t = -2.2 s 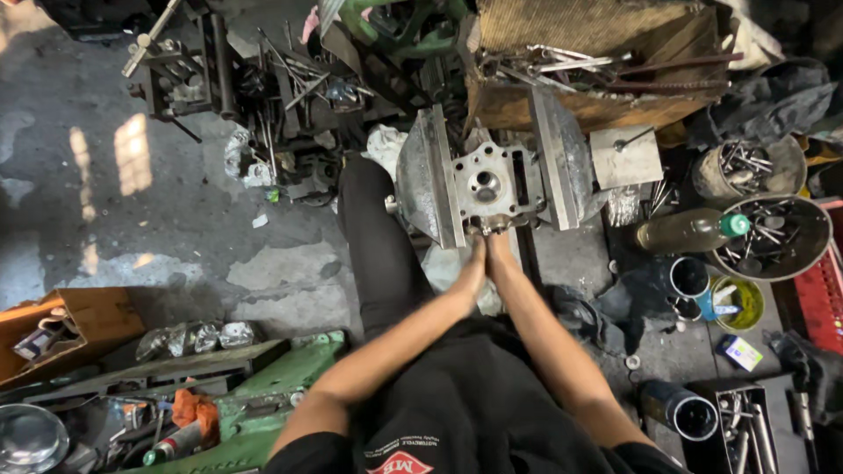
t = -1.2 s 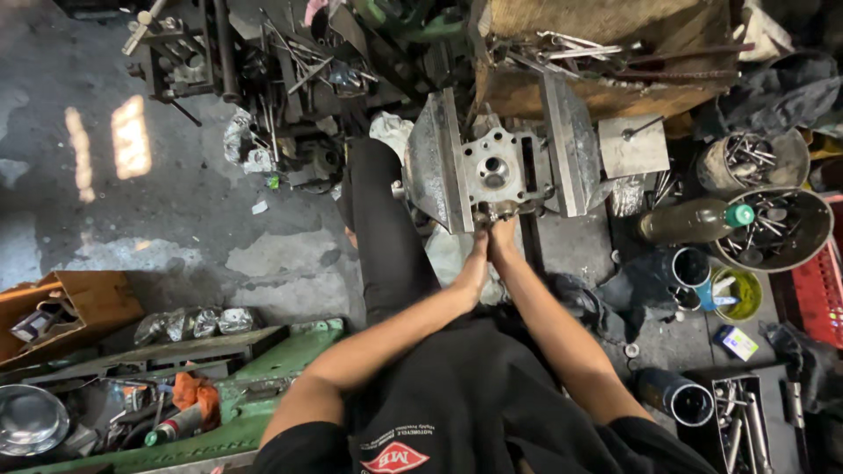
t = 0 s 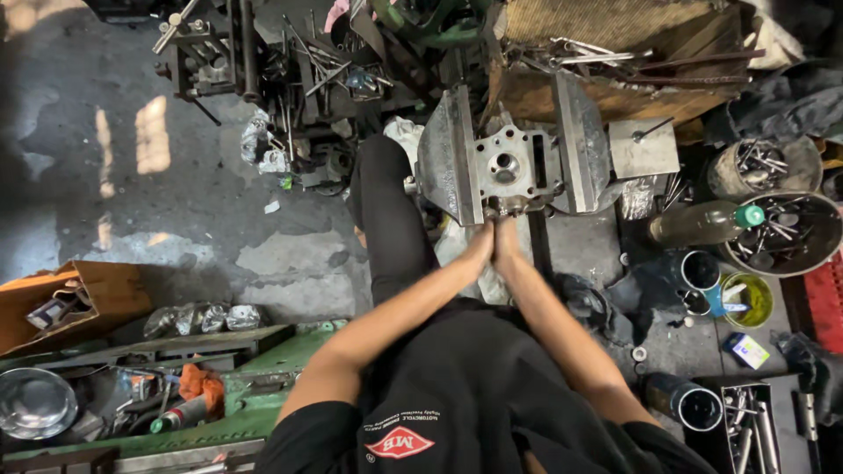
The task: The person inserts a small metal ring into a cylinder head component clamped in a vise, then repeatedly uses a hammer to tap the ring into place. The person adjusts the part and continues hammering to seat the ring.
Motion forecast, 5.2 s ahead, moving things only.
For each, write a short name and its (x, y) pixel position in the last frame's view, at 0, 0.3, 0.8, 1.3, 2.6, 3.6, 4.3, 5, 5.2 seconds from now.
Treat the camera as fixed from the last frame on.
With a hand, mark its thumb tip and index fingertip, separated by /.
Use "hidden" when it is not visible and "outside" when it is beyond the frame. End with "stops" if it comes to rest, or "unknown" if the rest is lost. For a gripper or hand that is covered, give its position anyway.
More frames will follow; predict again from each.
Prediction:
thin dark metal rod tool: hidden hidden hidden hidden hidden (493, 251) (495, 241) (495, 235) (496, 232)
left hand: (490, 207)/(496, 214) (490, 203)/(498, 212) (489, 198)/(497, 208) (491, 209)/(502, 218) (487, 204)/(496, 212) (461, 234)/(466, 229) (459, 259)/(475, 256) (477, 281)/(489, 283) (481, 286)/(493, 287)
right hand: (503, 197)/(482, 195) (507, 195)/(483, 193) (494, 195)/(479, 205) (503, 196)/(479, 195) (502, 201)/(480, 199) (497, 225)/(482, 233) (491, 229)/(482, 240) (485, 236)/(488, 229) (489, 233)/(489, 229)

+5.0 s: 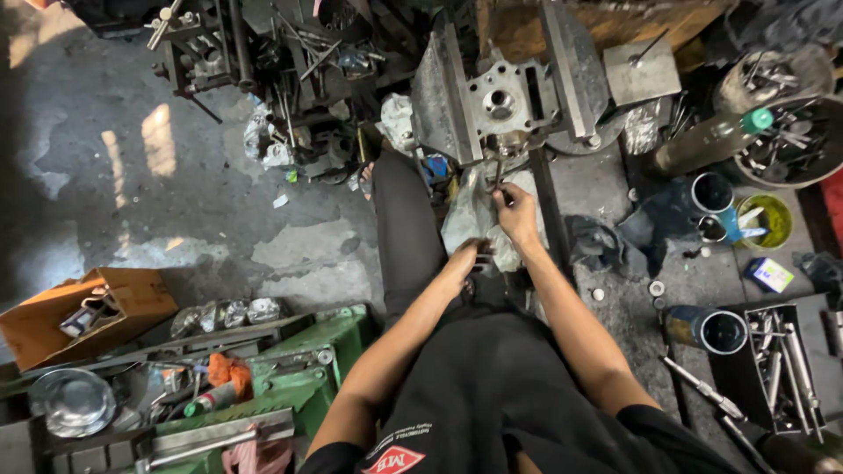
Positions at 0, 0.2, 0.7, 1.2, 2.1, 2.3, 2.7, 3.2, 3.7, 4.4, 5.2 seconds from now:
left hand: (486, 236)/(499, 237) (491, 240)/(503, 240) (491, 239)/(502, 246) (496, 235)/(505, 237) (455, 235)/(463, 226) (467, 246)/(477, 240) (475, 235)/(485, 232) (470, 184)/(482, 175) (493, 184)/(502, 191) stops
right hand: (489, 183)/(491, 177) (492, 181)/(492, 178) (503, 182)/(496, 187) (505, 192)/(495, 199) (507, 186)/(502, 189) (498, 193)/(504, 190) (499, 198)/(492, 193) (512, 159)/(500, 151) (505, 153)/(487, 156) (503, 167)/(489, 174) (509, 154)/(493, 156)

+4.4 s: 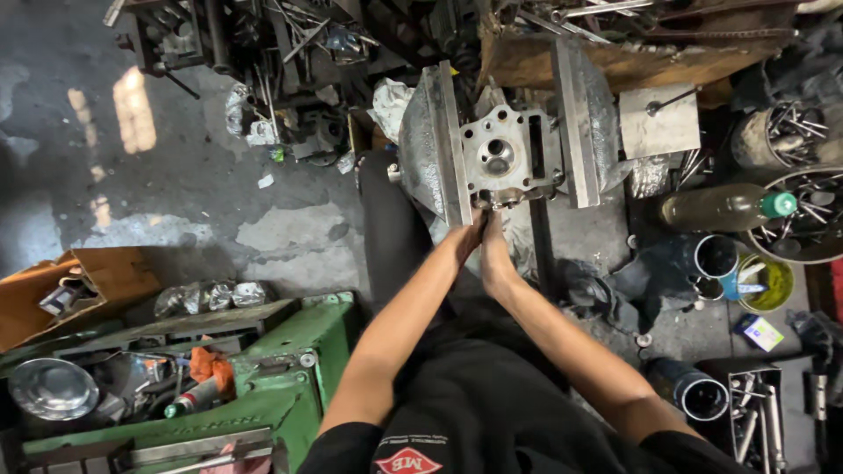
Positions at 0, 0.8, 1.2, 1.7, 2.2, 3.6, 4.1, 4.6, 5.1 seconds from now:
left hand: (489, 201)/(497, 204) (491, 204)/(498, 207) (492, 204)/(498, 205) (485, 201)/(488, 203) (482, 202)/(483, 202) (487, 173)/(494, 179) (486, 174)/(495, 176) (485, 180)/(497, 181) (486, 184)/(501, 185)
right hand: (497, 193)/(482, 199) (505, 182)/(488, 181) (500, 186)/(487, 186) (494, 203)/(483, 205) (496, 203)/(483, 202) (504, 171)/(476, 168) stops

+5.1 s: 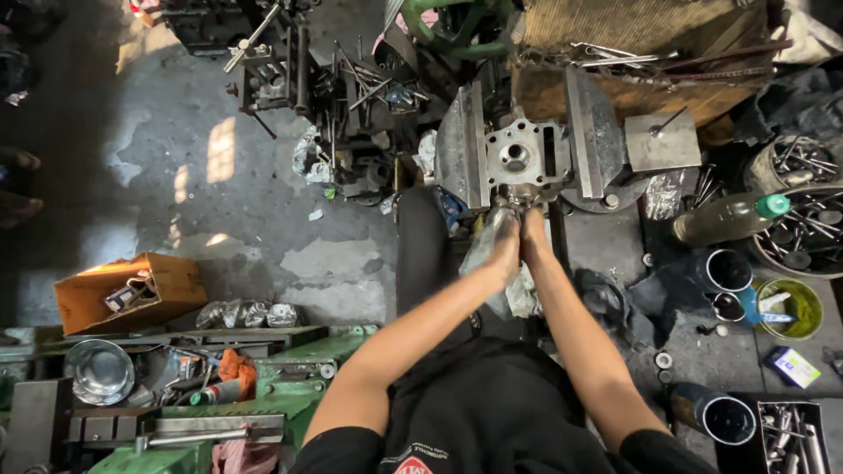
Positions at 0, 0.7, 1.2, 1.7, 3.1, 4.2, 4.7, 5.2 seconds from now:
left hand: (511, 205)/(525, 210) (515, 201)/(525, 208) (511, 203)/(519, 210) (511, 198)/(517, 202) (517, 197)/(530, 202) (513, 206)/(527, 217) (511, 198)/(524, 211) (498, 232)/(507, 229)
right hand: (530, 190)/(508, 190) (520, 205)/(506, 202) (520, 209)/(503, 207) (522, 203)/(503, 200) (528, 190)/(501, 192) (534, 182)/(508, 181) (529, 183)/(500, 182) (534, 191)/(519, 191)

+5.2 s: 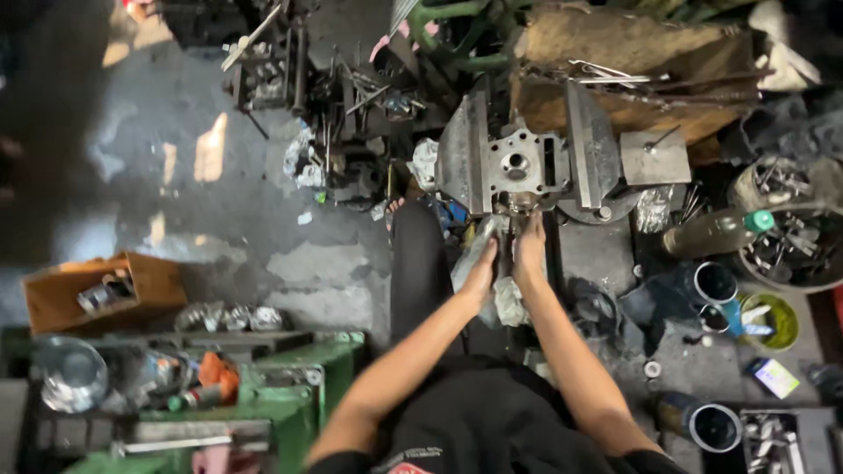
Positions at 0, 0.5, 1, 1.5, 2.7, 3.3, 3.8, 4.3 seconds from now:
thin dark metal rod tool: (512, 234) (509, 243) (508, 242) (512, 245) (511, 240) (510, 243) (514, 264) (505, 288)
left hand: (494, 240)/(502, 238) (488, 268)/(498, 266) (493, 275)/(503, 276) (502, 289)/(512, 289) (493, 280)/(494, 277) (393, 268)/(400, 273) (342, 288)/(324, 281) (368, 240)/(359, 231)
right hand: (531, 201)/(515, 201) (511, 245)/(504, 252) (506, 254)/(496, 253) (510, 254)/(500, 256) (496, 247)/(511, 230) (499, 251)/(494, 253) (507, 264)/(498, 267) (497, 279)/(522, 266)

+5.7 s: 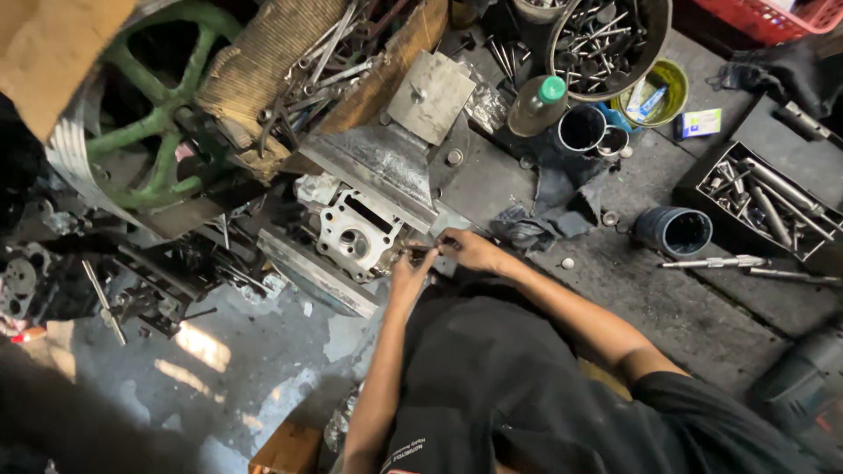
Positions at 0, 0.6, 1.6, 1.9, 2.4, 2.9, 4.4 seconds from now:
thin dark metal rod tool: (423, 249) (447, 229) hidden hidden hidden hidden hidden
left hand: (435, 251)/(427, 247) (441, 256)/(436, 231) (413, 218)/(425, 199) (418, 229)/(423, 216) (422, 237)/(432, 227) (419, 231)/(429, 221) (415, 216)/(425, 201)
right hand: (438, 249)/(435, 242) (466, 245)/(462, 243) (428, 204)/(425, 196) (416, 204)/(403, 202) (414, 216)/(408, 210) (418, 205)/(407, 200) (418, 220)/(405, 216)

